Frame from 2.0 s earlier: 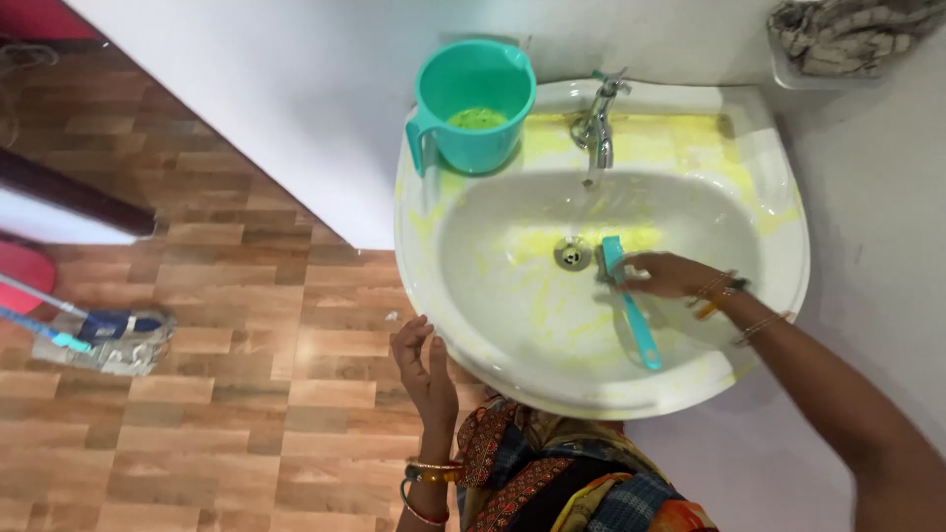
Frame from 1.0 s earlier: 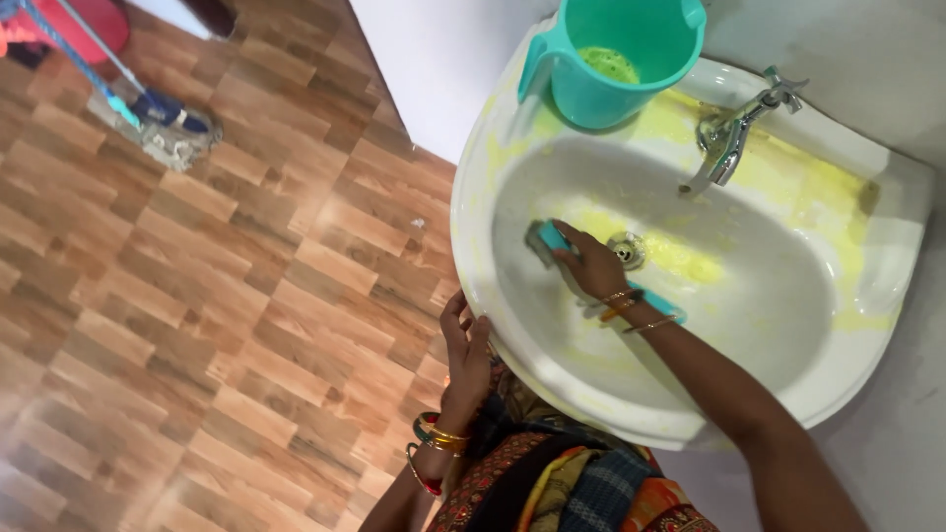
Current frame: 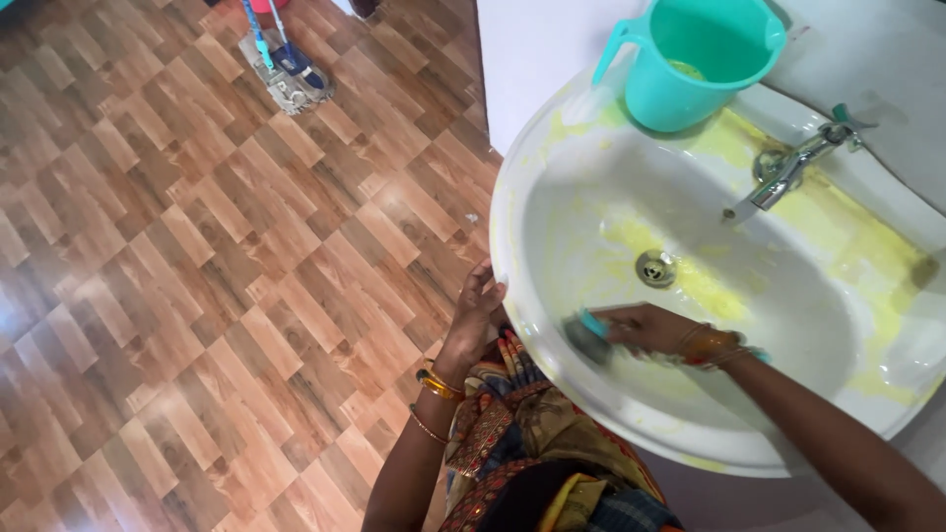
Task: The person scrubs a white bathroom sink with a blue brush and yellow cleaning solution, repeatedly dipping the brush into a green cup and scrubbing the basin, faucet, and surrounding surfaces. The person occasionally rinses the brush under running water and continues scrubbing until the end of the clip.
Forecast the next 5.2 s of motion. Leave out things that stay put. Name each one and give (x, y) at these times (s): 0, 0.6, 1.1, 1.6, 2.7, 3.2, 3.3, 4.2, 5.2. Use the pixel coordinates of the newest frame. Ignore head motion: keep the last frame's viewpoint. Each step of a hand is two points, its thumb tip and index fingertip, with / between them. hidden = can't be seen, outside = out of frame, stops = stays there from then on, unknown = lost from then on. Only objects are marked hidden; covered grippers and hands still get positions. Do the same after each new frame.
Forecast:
turquoise scrub brush: (673, 340) (573, 142) (581, 183) (607, 502) outside (881, 523) outside (917, 400) (874, 421)
left hand: (504, 281)/(499, 259) (415, 276)/(438, 272) (415, 258)/(433, 258) (460, 262)/(480, 258) (500, 261)/(491, 218) (514, 268)/(515, 240) (517, 268)/(517, 242) (526, 261)/(526, 241) (516, 254)/(516, 240)
right hand: (610, 338)/(592, 313) (498, 148)/(488, 132) (491, 163)/(515, 174) (586, 408)/(602, 372) (647, 481)/(689, 464) (867, 416)/(917, 404) (817, 447)/(872, 437) (916, 333)/outside (849, 352)/(878, 315)

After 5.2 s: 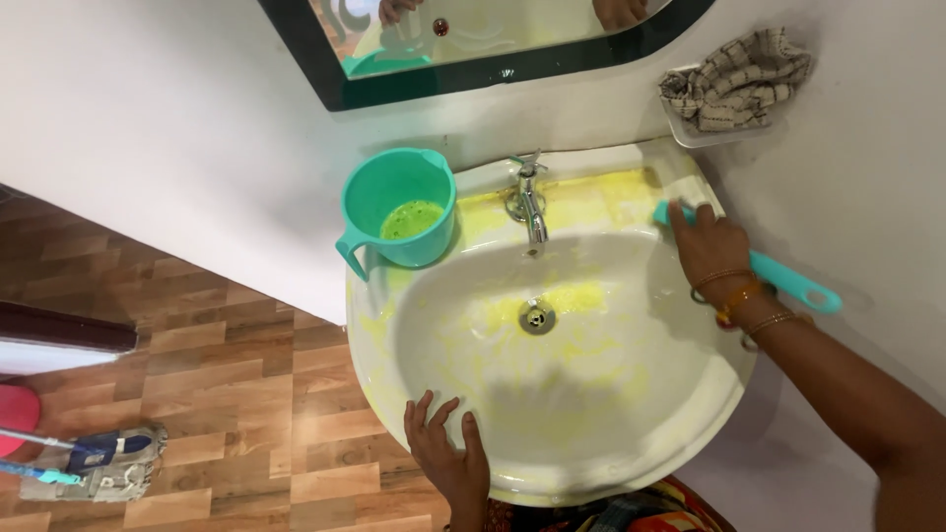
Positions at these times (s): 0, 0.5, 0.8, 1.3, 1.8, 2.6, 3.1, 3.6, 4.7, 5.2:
turquoise scrub brush: (748, 259) (636, 219) (697, 200) (631, 210) (646, 186) (628, 193) (624, 195) (694, 184) (687, 206) (603, 213)
left hand: (467, 414)/(455, 404) (472, 414)/(455, 403) (490, 410)/(474, 397) (486, 409)/(473, 397) (492, 413)/(479, 402) (540, 363)/(530, 346) (544, 230)/(543, 224) (532, 241)/(537, 212) (534, 246)/(532, 209) (569, 247)/(560, 189)
right hand: (692, 235)/(677, 203) (597, 196)/(587, 167) (645, 182)/(638, 167) (572, 196)/(568, 179) (584, 196)/(571, 183) (565, 202)/(559, 190) (572, 196)/(552, 181) (623, 179)/(628, 171) (635, 186)/(634, 180) (571, 220)/(578, 208)

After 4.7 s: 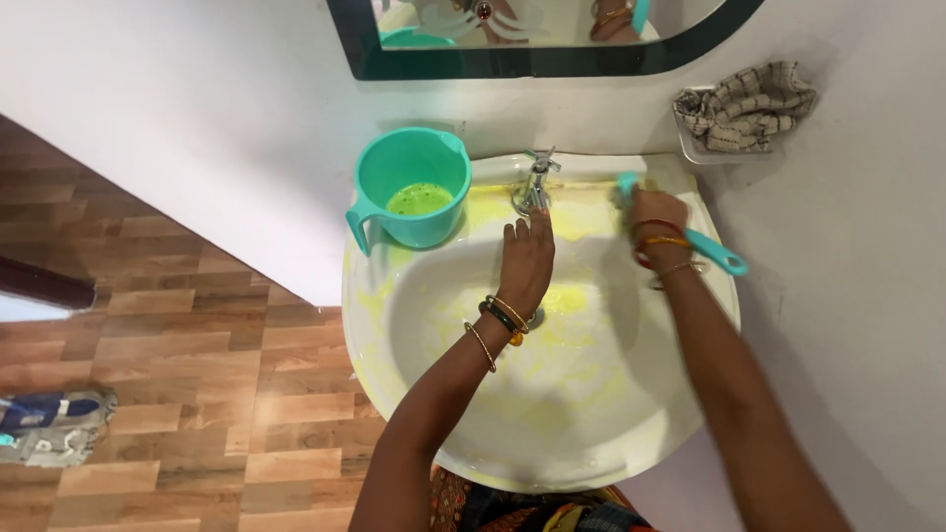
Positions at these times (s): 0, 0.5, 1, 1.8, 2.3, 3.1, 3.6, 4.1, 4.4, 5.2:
turquoise scrub brush: (681, 229) (604, 224) (617, 222) (605, 243) (586, 234) (590, 297) (449, 238) (485, 224) (427, 232) (408, 241)
green plastic mug: (412, 186) (412, 186) (412, 186) (412, 186) (412, 186) (366, 292) (329, 373) (317, 372) (315, 377) (296, 376)
left hand: (534, 245)/(538, 209) (568, 251)/(568, 193) (574, 240)/(562, 196) (532, 311)/(525, 271) (398, 244)/(342, 221) (306, 332)/(320, 345) (270, 424)/(287, 445) (256, 425)/(275, 444) (256, 427)/(271, 450) (235, 428)/(252, 451)
right hand: (636, 203)/(635, 197) (572, 226)/(580, 216) (644, 310)/(629, 206) (623, 235)/(614, 252) (591, 225)/(584, 243) (621, 281)/(615, 287) (438, 244)/(437, 244) (474, 218)/(468, 226) (427, 228)/(425, 236) (401, 233)/(402, 250)

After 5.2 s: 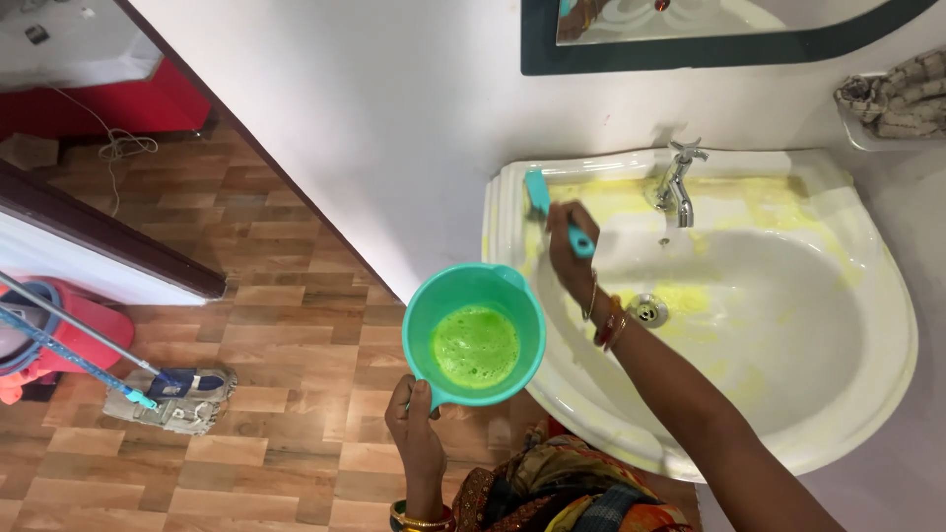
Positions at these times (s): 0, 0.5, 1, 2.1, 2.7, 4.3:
turquoise scrub brush: (559, 216) (565, 218) (596, 227) (694, 379) (615, 321) (774, 388)
green plastic mug: (475, 334) (475, 316) (509, 258) (546, 161) (542, 168) (542, 168)
left hand: (418, 379)/(430, 402) (421, 363)/(432, 387) (452, 297)/(462, 317) (511, 202)/(520, 202) (507, 350)/(499, 328) (535, 345)/(523, 320)
right hand: (555, 207)/(553, 224) (569, 202)/(568, 220) (604, 215)/(599, 229) (687, 396)/(691, 380) (654, 308)/(670, 298) (684, 370)/(678, 353)

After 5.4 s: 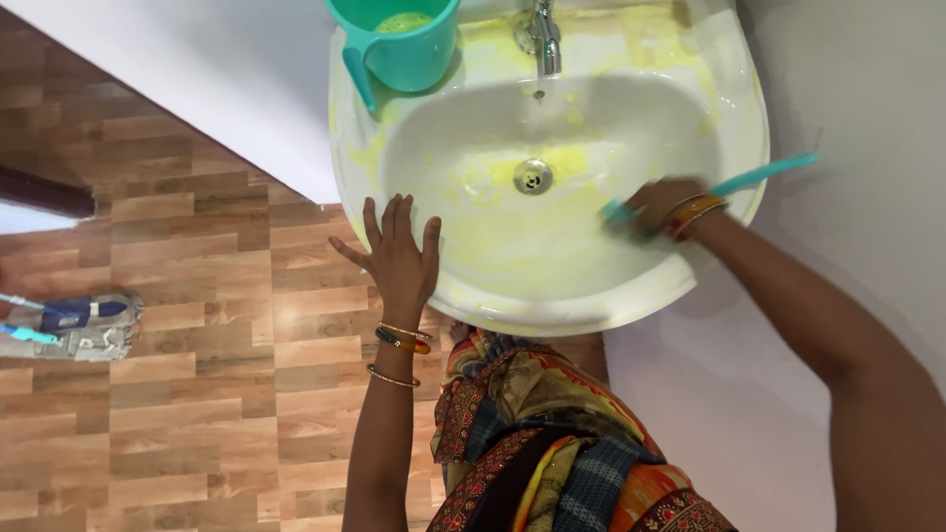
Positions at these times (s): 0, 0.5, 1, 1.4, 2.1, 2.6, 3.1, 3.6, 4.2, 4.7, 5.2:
turquoise scrub brush: (709, 191) (585, 239) (507, 235) (499, 246) (442, 182) (519, 279) (723, 401) (728, 375) (800, 356) (833, 195) (801, 62)
left hand: (435, 221)/(410, 202) (417, 211)/(398, 188) (361, 219)/(344, 187) (339, 204)/(328, 170) (292, 178)/(317, 145) (325, 166)/(325, 138) (402, 206)/(364, 172) (540, 280)/(530, 238) (500, 258)/(485, 230) (490, 249)/(477, 228) (489, 259)/(478, 246)
right hand: (623, 233)/(624, 215) (530, 278)/(497, 247) (444, 236)/(431, 201) (438, 240)/(428, 206) (366, 207)/(333, 188) (445, 310)/(389, 288) (638, 334)/(633, 310) (672, 307)/(676, 291) (732, 285)/(715, 270) (757, 134)/(754, 107) (741, 15)/outside

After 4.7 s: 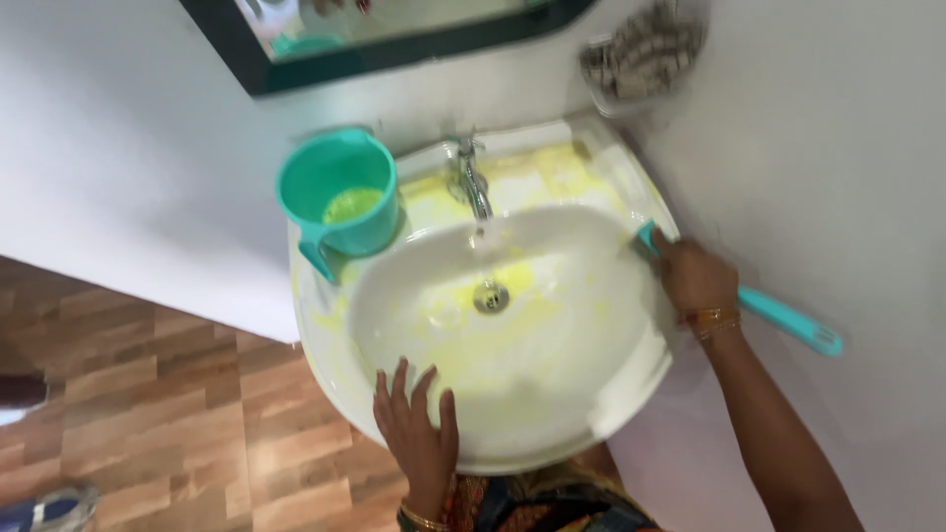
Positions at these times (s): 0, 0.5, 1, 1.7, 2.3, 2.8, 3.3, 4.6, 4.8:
turquoise scrub brush: (738, 293) (679, 186) (638, 180) (561, 321) (615, 292) (615, 296) (654, 295) (581, 354) (451, 384)
left hand: (448, 391)/(433, 371) (451, 395)/(439, 383) (449, 394)/(439, 379) (427, 388)/(409, 365) (409, 385)/(377, 353) (412, 377)/(376, 348) (408, 378)/(367, 352) (315, 300)/(257, 268) (323, 297)/(264, 259)
right hand: (661, 251)/(653, 230) (624, 159)/(614, 134) (593, 156)/(582, 134) (491, 320)/(479, 299) (582, 338)/(570, 326) (579, 346)/(579, 338) (578, 332)/(570, 316) (521, 334)/(518, 309) (400, 375)/(401, 340)

